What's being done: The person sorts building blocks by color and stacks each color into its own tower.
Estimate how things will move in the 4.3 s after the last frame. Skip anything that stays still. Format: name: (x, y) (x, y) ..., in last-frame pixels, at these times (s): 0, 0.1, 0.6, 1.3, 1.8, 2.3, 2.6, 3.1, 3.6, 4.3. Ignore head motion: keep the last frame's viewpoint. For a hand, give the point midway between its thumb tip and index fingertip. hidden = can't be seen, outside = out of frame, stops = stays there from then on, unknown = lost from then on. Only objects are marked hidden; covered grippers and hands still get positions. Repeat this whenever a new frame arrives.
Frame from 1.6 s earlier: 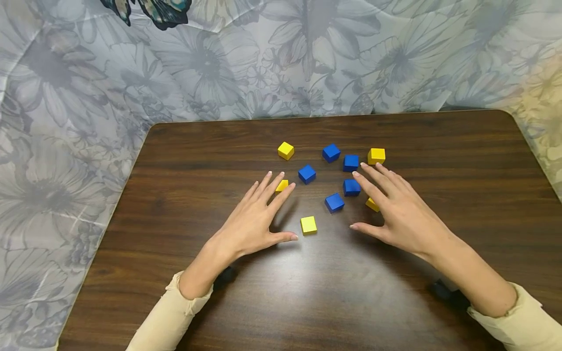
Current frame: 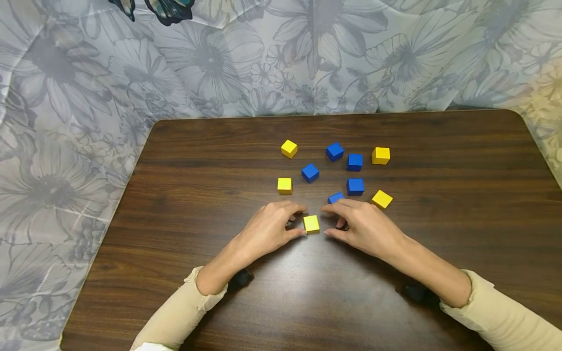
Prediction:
yellow cube block: (311, 224) (311, 224) (311, 224) (310, 223) (299, 218) (286, 215) (279, 215) (263, 212) (257, 213) (254, 214)
left hand: (314, 222) (315, 223) (316, 226) (314, 225) (303, 220) (289, 217) (283, 218) (267, 216) (261, 215) (258, 217)
right hand: (332, 223) (331, 224) (327, 224) (323, 223) (312, 219) (299, 218) (292, 218) (276, 216) (270, 217) (267, 216)

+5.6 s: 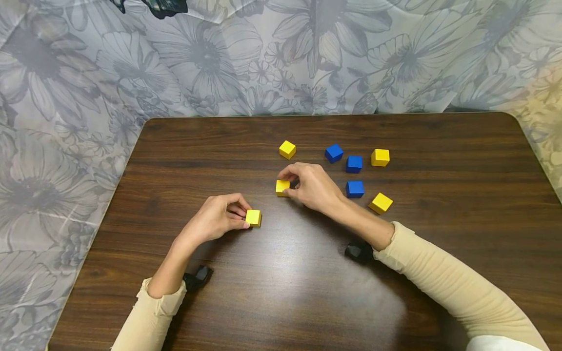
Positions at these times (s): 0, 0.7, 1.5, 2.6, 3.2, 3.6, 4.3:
yellow cube block: (283, 187) (280, 189) (278, 191) (272, 213) (268, 218) stops
right hand: (289, 186) (290, 188) (289, 192) (281, 215) (278, 222) stops

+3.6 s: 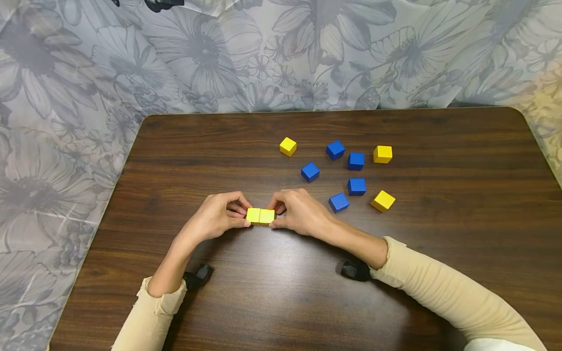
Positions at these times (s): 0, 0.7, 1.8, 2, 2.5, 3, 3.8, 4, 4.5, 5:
right hand: (277, 220) (276, 220) (279, 190) (281, 181) (290, 153) (293, 136) (295, 143) (294, 145) (293, 148) (290, 147)

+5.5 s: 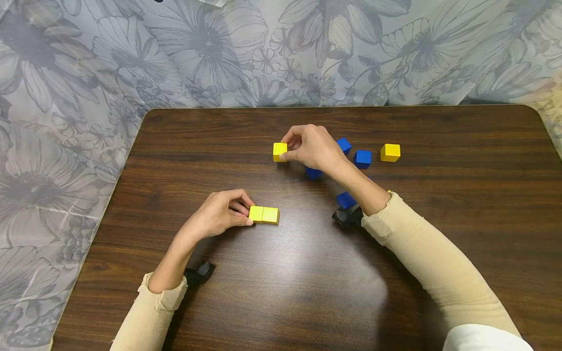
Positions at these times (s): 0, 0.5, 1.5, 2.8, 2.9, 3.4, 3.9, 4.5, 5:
yellow cube block: (280, 151) (272, 162) (259, 196) (254, 209) stops
right hand: (289, 151) (282, 164) (269, 199) (264, 214) (264, 214) (264, 215) (263, 215) (271, 197) (285, 188)

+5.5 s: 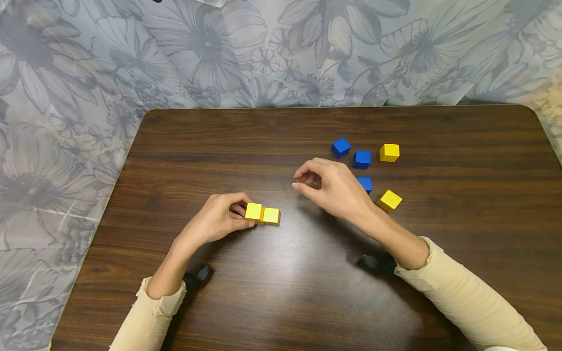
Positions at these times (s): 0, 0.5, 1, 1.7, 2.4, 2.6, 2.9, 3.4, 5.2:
yellow cube block: (390, 200) (390, 200) (390, 200) (390, 200) (390, 200) (390, 200) (390, 200) (393, 199) (357, 190)
right hand: (302, 184) (325, 177) (346, 175) (376, 178) (392, 189) (394, 191) (396, 195) (395, 199) (360, 191)

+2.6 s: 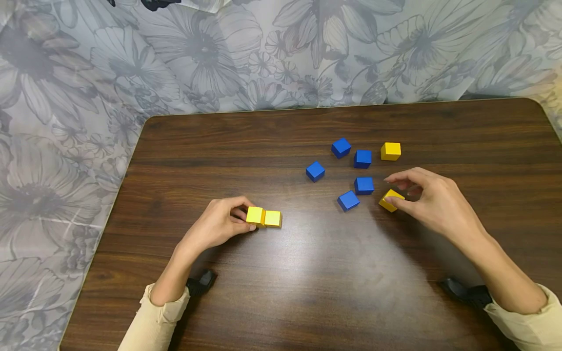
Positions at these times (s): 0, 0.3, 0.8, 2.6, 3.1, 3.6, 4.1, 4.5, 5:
yellow cube block: (391, 200) (391, 200) (392, 200) (354, 192) (333, 192) (309, 197) (288, 204) (278, 208) (270, 212)
right hand: (395, 190) (397, 194) (396, 199) (360, 192) (340, 194) (317, 200) (297, 209) (287, 212) (280, 217)

